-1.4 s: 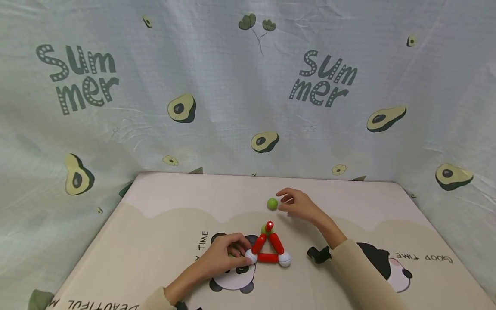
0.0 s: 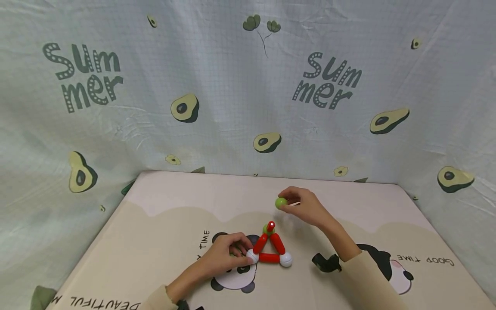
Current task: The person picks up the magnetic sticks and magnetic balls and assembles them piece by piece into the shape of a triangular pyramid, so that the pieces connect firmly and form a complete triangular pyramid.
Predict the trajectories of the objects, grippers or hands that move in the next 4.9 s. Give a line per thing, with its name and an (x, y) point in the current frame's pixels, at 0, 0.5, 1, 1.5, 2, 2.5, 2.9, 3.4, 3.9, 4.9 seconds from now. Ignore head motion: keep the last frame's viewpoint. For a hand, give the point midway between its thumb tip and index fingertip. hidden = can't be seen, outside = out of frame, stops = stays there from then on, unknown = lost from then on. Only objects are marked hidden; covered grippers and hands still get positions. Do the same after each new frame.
green magnetic ball: (281, 203) (283, 210) (281, 218) (278, 222) (275, 225) (273, 228) (271, 231) (271, 233) (268, 235) (267, 235)
right hand: (276, 203) (279, 210) (276, 218) (273, 221) (271, 224) (268, 228) (266, 230) (265, 232) (261, 235) (260, 236)

